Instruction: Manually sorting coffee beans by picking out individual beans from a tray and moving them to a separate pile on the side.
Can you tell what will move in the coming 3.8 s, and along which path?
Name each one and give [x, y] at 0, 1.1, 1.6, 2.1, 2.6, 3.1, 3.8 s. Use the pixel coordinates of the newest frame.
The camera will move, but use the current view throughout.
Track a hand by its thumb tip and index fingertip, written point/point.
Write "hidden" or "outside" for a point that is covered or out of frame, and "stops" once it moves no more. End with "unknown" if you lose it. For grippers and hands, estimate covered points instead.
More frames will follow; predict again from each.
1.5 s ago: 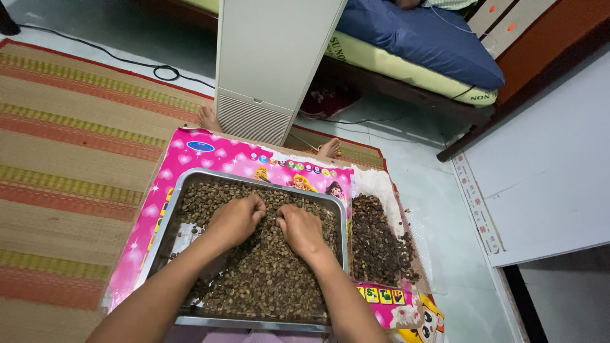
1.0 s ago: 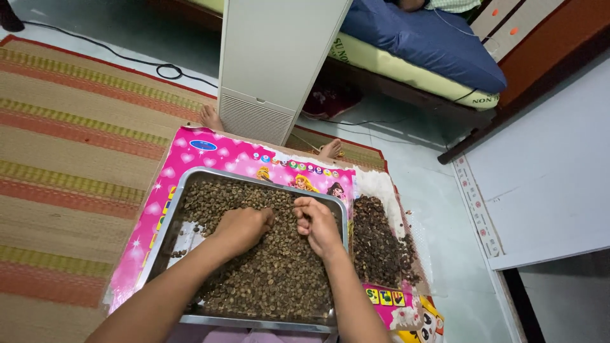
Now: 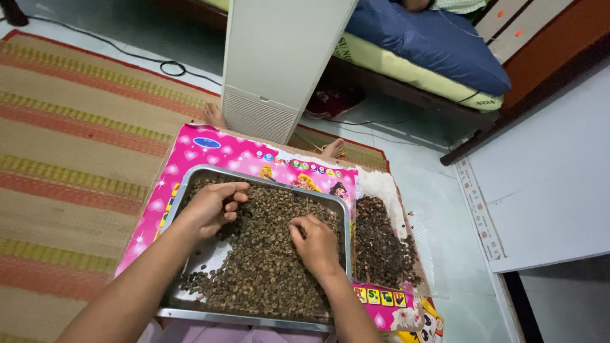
small handful of dark coffee beans: hidden hidden hidden hidden [283, 246] [385, 238] hidden
left hand: [233, 184]/[246, 188] [243, 256]/[239, 247] [245, 250]/[242, 248] [247, 223]/[253, 228] [276, 235]/[297, 233] [206, 248]/[214, 236] [220, 304]/[216, 250]
right hand: [295, 228]/[292, 223] [266, 240]/[264, 233] [256, 247]/[258, 239] [270, 225]/[268, 226] [288, 229]/[269, 231] [401, 230]/[383, 220] [305, 308]/[319, 262]

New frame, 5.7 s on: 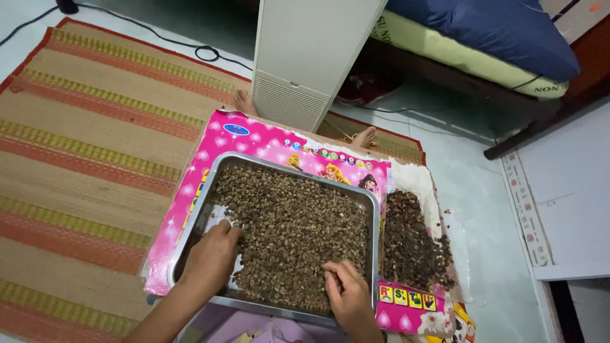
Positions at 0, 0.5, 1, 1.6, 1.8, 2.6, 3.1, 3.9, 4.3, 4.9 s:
left hand: [232, 248]/[238, 235] [209, 229]/[210, 218] [238, 220]/[243, 214] [241, 206]/[244, 203] [233, 209]/[239, 211] [215, 202]/[225, 193] [223, 205]/[233, 198] [228, 181]/[242, 183] [222, 179]/[234, 174] [231, 222]/[231, 216]
right hand: [328, 277]/[324, 269] [327, 275]/[323, 267] [324, 276]/[320, 268] [323, 276]/[319, 266] [322, 277]/[318, 268] [312, 223]/[299, 216] [276, 202]/[266, 204] [274, 187]/[273, 183] [262, 197]/[266, 197] [309, 195]/[302, 190]

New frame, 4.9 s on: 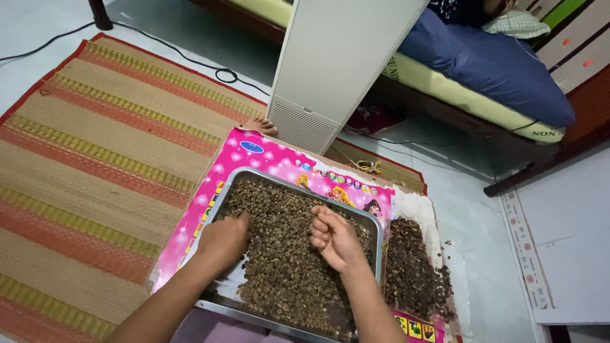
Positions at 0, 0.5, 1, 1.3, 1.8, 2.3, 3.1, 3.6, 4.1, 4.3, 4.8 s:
left hand: [241, 235]/[242, 229] [244, 208]/[246, 214] [230, 194]/[240, 206] [236, 202]/[245, 210] [285, 287]/[282, 270] [257, 250]/[256, 258] [270, 282]/[262, 275] [263, 275]/[261, 275] [262, 270]/[265, 275] [249, 256]/[252, 257] [309, 265]/[330, 269]
right hand: [320, 216]/[315, 210] [262, 234]/[257, 227] [258, 236]/[264, 235] [322, 232]/[321, 227] [340, 307]/[331, 304] [311, 293]/[305, 284] [322, 279]/[314, 270] [288, 280]/[284, 270] [296, 284]/[292, 283] [324, 274]/[321, 274] [325, 267]/[311, 260]

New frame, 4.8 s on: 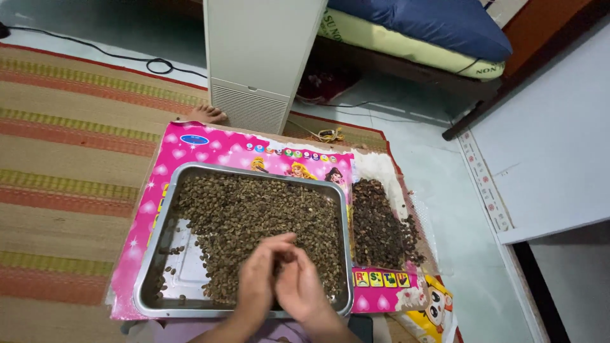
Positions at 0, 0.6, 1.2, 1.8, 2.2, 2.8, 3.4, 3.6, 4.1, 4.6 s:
left hand: [269, 251]/[292, 250] [217, 271]/[222, 260] stops
right hand: [291, 249]/[276, 245] [376, 241]/[376, 227] [310, 261]/[313, 229] [325, 275]/[322, 257] [308, 253]/[308, 246] [313, 252]/[314, 245] [281, 246]/[272, 238] [278, 245]/[271, 243] [278, 245]/[273, 237] [281, 233]/[277, 231]

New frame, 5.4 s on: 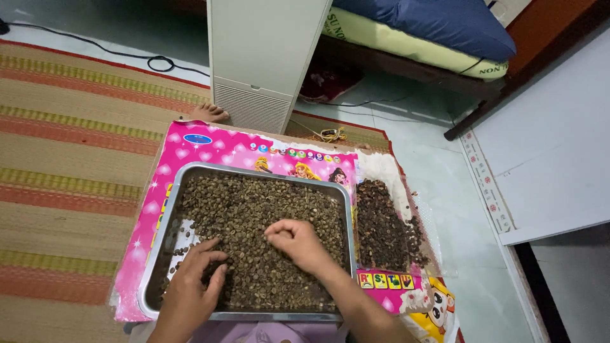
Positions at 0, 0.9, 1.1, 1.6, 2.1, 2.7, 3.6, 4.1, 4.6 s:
left hand: [222, 272]/[224, 261] [222, 272]/[221, 261] [224, 274]/[224, 262] [247, 227]/[249, 219] [256, 225]/[266, 207] [260, 215]/[261, 208] [237, 187]/[258, 197] stops
right hand: [271, 239]/[265, 236] [281, 219]/[278, 211] [283, 218]/[282, 212] [291, 219]/[293, 220] [315, 209]/[309, 207] [301, 223]/[299, 212] [315, 212]/[305, 210] [304, 214]/[298, 212] [295, 223]/[293, 214]

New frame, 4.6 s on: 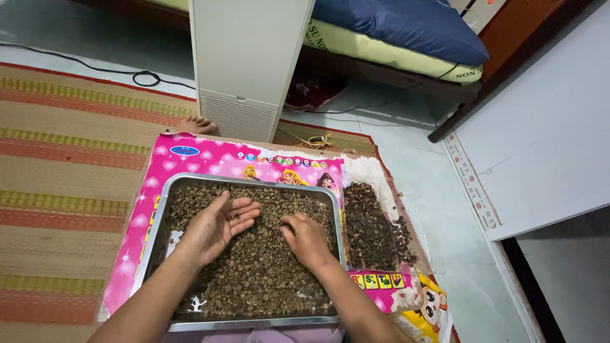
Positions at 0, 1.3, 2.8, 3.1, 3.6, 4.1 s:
small handful of dark coffee beans: hidden hidden hidden hidden [273, 259] [309, 247]
left hand: [225, 192]/[249, 201] [231, 199]/[245, 207] [236, 205]/[230, 230] [230, 214]/[230, 233] [237, 222]/[249, 228] [251, 241]/[267, 250]
right hand: [286, 228]/[284, 219] [292, 221]/[288, 223] [283, 247]/[279, 239] [277, 248]/[273, 241] [286, 237]/[270, 241] [325, 232]/[312, 225]

